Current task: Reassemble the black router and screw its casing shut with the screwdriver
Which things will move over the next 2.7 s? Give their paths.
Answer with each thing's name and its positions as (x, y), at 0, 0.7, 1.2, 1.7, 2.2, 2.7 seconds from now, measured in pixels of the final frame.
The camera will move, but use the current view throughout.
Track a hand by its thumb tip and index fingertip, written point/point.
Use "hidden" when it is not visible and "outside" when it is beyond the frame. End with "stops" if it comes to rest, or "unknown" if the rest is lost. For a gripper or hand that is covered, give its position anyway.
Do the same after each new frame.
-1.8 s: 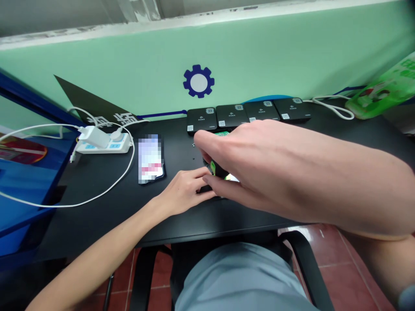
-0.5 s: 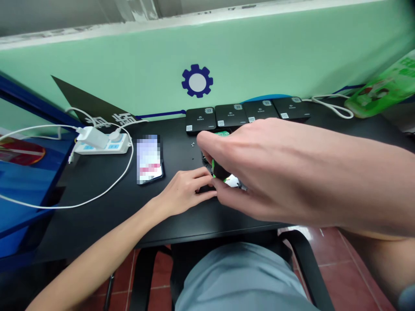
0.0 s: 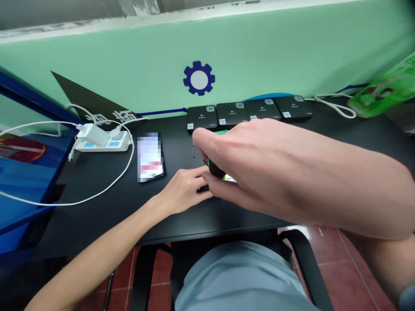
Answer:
right hand: (221, 172)/(219, 170) (219, 185)/(213, 169) (222, 180)/(214, 166) (229, 173)/(230, 176) (223, 170)/(220, 171) (216, 170)/(210, 168)

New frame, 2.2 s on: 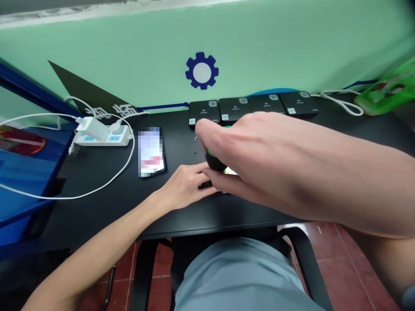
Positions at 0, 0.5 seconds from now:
right hand: (228, 164)/(225, 166) (221, 164)/(215, 163)

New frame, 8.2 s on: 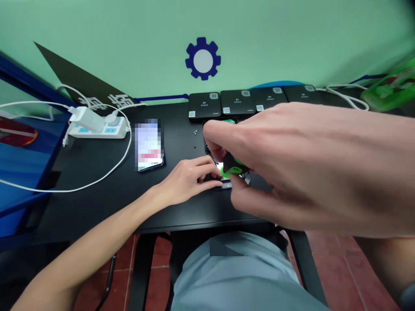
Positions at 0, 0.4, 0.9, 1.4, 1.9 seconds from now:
green and black screwdriver: (232, 165) (233, 158) (228, 153) (235, 149) (228, 152)
right hand: (232, 191)/(251, 179) (224, 178)/(244, 170) (231, 174)/(229, 157) (225, 170)/(256, 158) (231, 173)/(254, 167)

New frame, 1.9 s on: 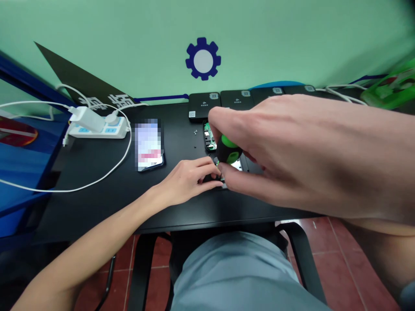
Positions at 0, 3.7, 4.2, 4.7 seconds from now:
green and black screwdriver: (228, 151) (211, 158) stops
right hand: (231, 171)/(254, 166) (207, 174)/(219, 164) (208, 174)/(218, 166) (206, 169)/(220, 165)

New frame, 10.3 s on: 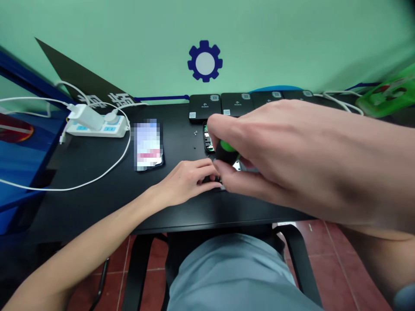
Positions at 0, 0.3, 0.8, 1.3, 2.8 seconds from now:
green and black screwdriver: (226, 152) (232, 148) (234, 157) (238, 158) (235, 150)
right hand: (220, 174)/(240, 167) (217, 156)/(245, 157) (217, 166)/(241, 167) (237, 168)/(253, 170) (237, 163)/(248, 161)

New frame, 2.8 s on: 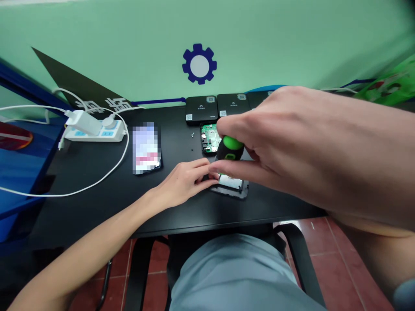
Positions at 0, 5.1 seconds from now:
black router cover with metal plate: (228, 181) (223, 173)
left hand: (216, 181)/(218, 179) (215, 185)/(204, 170)

